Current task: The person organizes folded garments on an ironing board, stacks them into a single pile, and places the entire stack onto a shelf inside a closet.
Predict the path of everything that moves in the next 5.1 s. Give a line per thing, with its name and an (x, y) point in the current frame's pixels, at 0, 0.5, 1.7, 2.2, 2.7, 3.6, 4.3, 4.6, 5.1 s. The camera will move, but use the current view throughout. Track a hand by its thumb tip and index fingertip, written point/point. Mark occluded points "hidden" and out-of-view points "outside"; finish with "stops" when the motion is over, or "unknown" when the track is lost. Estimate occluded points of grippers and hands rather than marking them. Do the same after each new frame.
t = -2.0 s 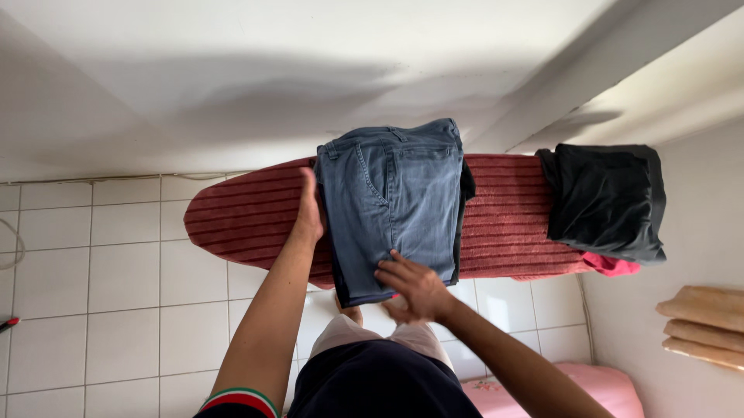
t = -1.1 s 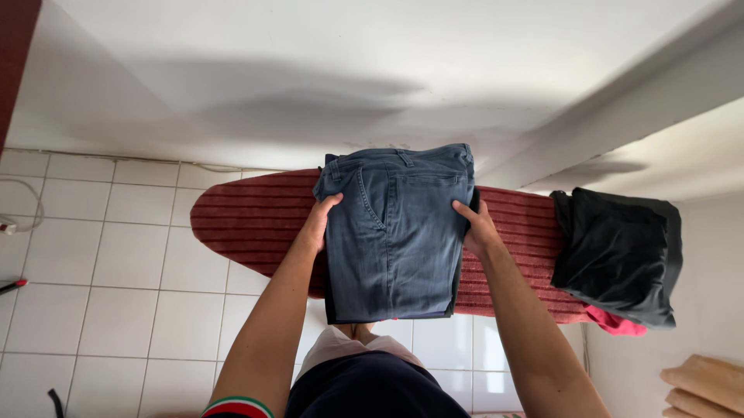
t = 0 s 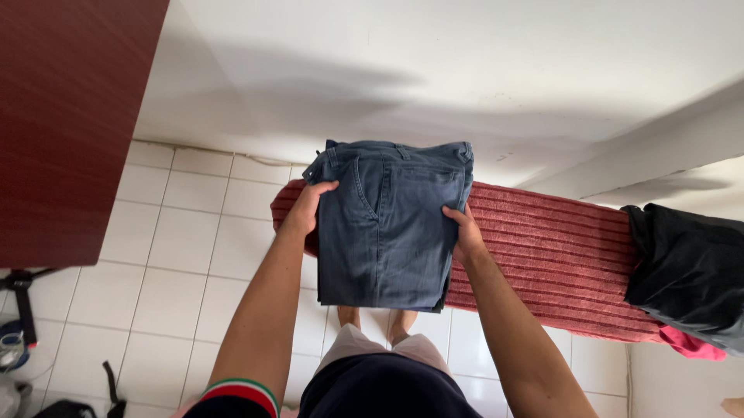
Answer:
stack of folded trousers with blue-gray pair on top: (389, 223) (433, 186) stops
folded black shorts: (692, 265) (692, 265) (692, 265) (692, 265) (692, 265) (650, 273) (527, 220) (413, 213) (397, 217)
left hand: (335, 180)/(344, 183) (338, 181)/(293, 165) (440, 250)/(441, 221) (481, 267)/(485, 239) (570, 288)/(565, 282) (585, 265)/(592, 269) (473, 191)/(468, 206) (369, 200)/(360, 219) (358, 220)/(347, 235)
right hand: (444, 209)/(448, 193) (461, 213)/(489, 186) (459, 249)/(469, 221) (519, 263)/(532, 244) (716, 294)/outside (700, 275)/(674, 261) (564, 210)/(543, 195) (442, 218)/(430, 204) (426, 227)/(423, 228)

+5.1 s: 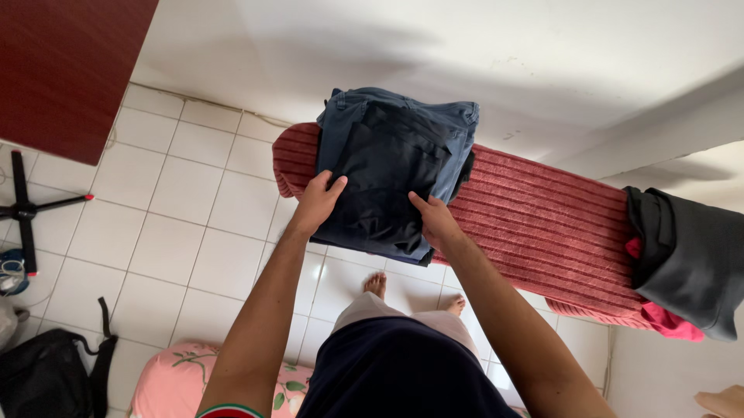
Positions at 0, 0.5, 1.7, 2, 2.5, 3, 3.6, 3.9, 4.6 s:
folded black shorts: (384, 180) (373, 190) (359, 192) stops
folded dark gray trousers: (692, 255) (692, 255) (692, 255) (692, 255) (689, 266) (717, 274) (672, 256) (643, 250) (586, 244)
red shorts with gray waistband: (672, 323) (672, 323) (672, 323) (672, 323) (672, 323) (672, 323) (672, 323) (672, 323) (633, 298)
left hand: (345, 177)/(332, 191) (337, 185)/(322, 184) (510, 209)/(508, 191) (578, 249)/(576, 241) (639, 232)/(611, 232) (673, 247)/(665, 243) (607, 226)/(597, 217) (576, 222)/(567, 210) (511, 219)/(526, 215)
right hand: (412, 192)/(410, 196) (409, 183)/(417, 184) (583, 232)/(580, 226) (701, 268)/(704, 262) (687, 272)/(720, 269) outside/(736, 291) (671, 281)/(686, 277) (681, 281)/(707, 272) (609, 282)/(619, 262)

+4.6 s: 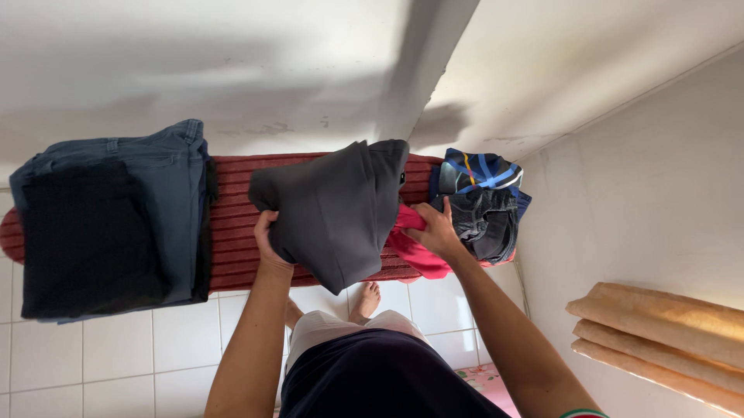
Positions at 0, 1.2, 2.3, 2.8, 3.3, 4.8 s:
folded dark gray trousers: (334, 212) (349, 222) (324, 212) (321, 216) (320, 223) (280, 227)
red shorts with gray waistband: (416, 242) (479, 211) (472, 213) stops
left hand: (276, 212)/(290, 202) (310, 231)/(313, 217) (288, 208)/(281, 189) (306, 251)/(282, 238) (298, 271)/(296, 254) (143, 252)/(124, 235)
right hand: (404, 233)/(412, 209) (499, 208)/(498, 188) (377, 204)/(383, 187) (369, 222)/(377, 217) (371, 242)/(376, 235) (320, 219)/(323, 201)

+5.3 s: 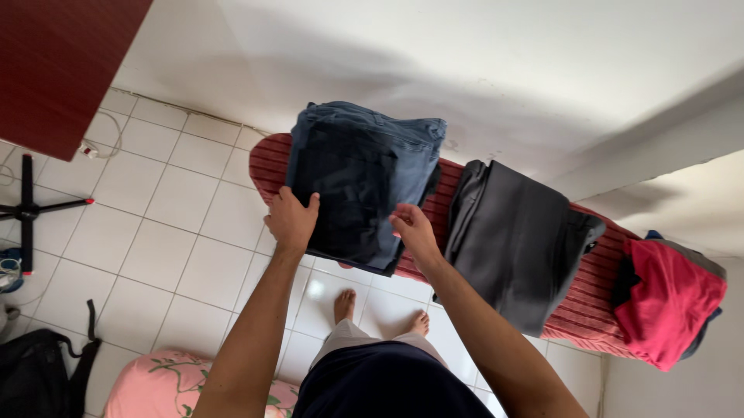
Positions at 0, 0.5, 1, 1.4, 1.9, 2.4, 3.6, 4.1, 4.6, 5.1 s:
folded black shorts: (343, 192) (331, 189) (414, 203) (540, 253) (677, 279) (655, 295) stops
folded dark gray trousers: (517, 244) (517, 244) (517, 244) (517, 244) (517, 244) (513, 247) (522, 239) (526, 244) (501, 249) (503, 243)
left hand: (315, 196)/(289, 192) (312, 191)/(309, 189) (384, 195)/(395, 184) (502, 246)/(508, 230) (487, 240)/(492, 226) (455, 221)/(439, 209) (456, 233)/(451, 219) (445, 267)/(448, 263) (445, 254)/(434, 241) (460, 242)/(450, 229)
right hand: (392, 217)/(393, 207) (350, 193)/(361, 185) (445, 209)/(435, 202) (571, 260)/(563, 245) (704, 291)/(684, 269) (672, 303)/(733, 309) (503, 254)/(497, 244) (483, 248)/(482, 244) (531, 252)/(561, 238) (531, 249)/(529, 243)

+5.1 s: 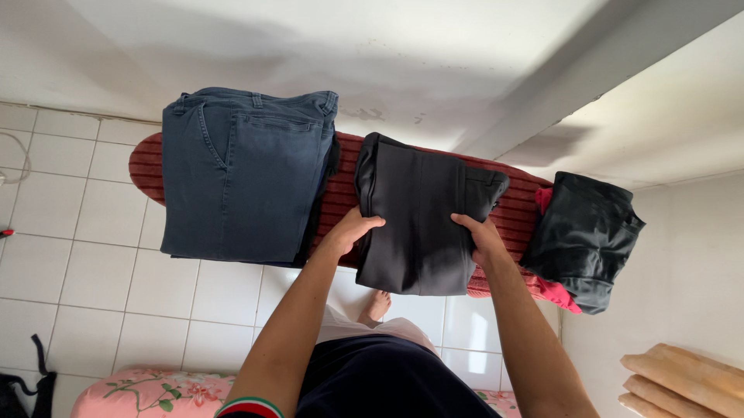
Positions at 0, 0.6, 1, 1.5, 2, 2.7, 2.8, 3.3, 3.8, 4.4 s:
folded black shorts: (587, 238) (587, 238) (587, 238) (587, 238) (587, 238) (587, 238) (587, 238) (587, 238) (587, 238) (597, 224)
folded dark gray trousers: (421, 217) (340, 202) (248, 164) (252, 162) (250, 169) (231, 175) stops
red shorts with gray waistband: (557, 295) (557, 295) (557, 295) (557, 295) (557, 295) (557, 295) (557, 295) (557, 295) (557, 295) (555, 241)
left hand: (386, 221)/(379, 208) (288, 211)/(295, 177) (196, 163)/(199, 136) (200, 164)/(205, 140) (184, 127)/(172, 105) (227, 151)/(218, 117) (235, 152)/(220, 116) (351, 194)/(347, 161) (413, 227)/(408, 199) (426, 235)/(423, 219)
right hand: (456, 217)/(459, 210) (383, 196)/(375, 188) (287, 159)/(306, 143) (286, 182)/(316, 157) (327, 145)/(333, 132) (278, 145)/(305, 118) (286, 147)/(312, 119) (405, 193)/(426, 173) (519, 231)/(576, 213) (590, 247)/(594, 232)

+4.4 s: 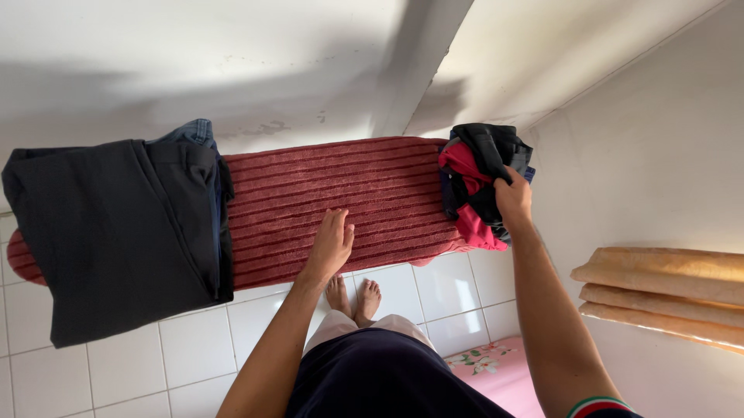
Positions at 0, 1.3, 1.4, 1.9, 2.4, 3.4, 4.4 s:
folded black shorts: (498, 157) (525, 155) (537, 154) (566, 141) (535, 123) (470, 183) (470, 183)
red shorts with gray waistband: (467, 186) (504, 163) (519, 160) (560, 157) (509, 139) (426, 190) (426, 190)
blue patterned shorts: (449, 192) (494, 178) (503, 172) (509, 163) (491, 156) hidden hidden
folded navy blue shorts: hidden (458, 179) (460, 179) (438, 188) (375, 201) (350, 206) (344, 210)
left hand: (352, 225)/(345, 210) (460, 195)/(444, 194) (461, 195)/(442, 194) (420, 205)/(425, 192) (344, 227)/(354, 210) (326, 233)/(311, 212) (326, 236)/(312, 212)
right hand: (499, 179)/(499, 164) (521, 195)/(523, 178) (529, 194)/(531, 179) (549, 190)/(545, 178) (531, 169)/(534, 148) (377, 219)/(380, 255) (378, 209)/(377, 186)

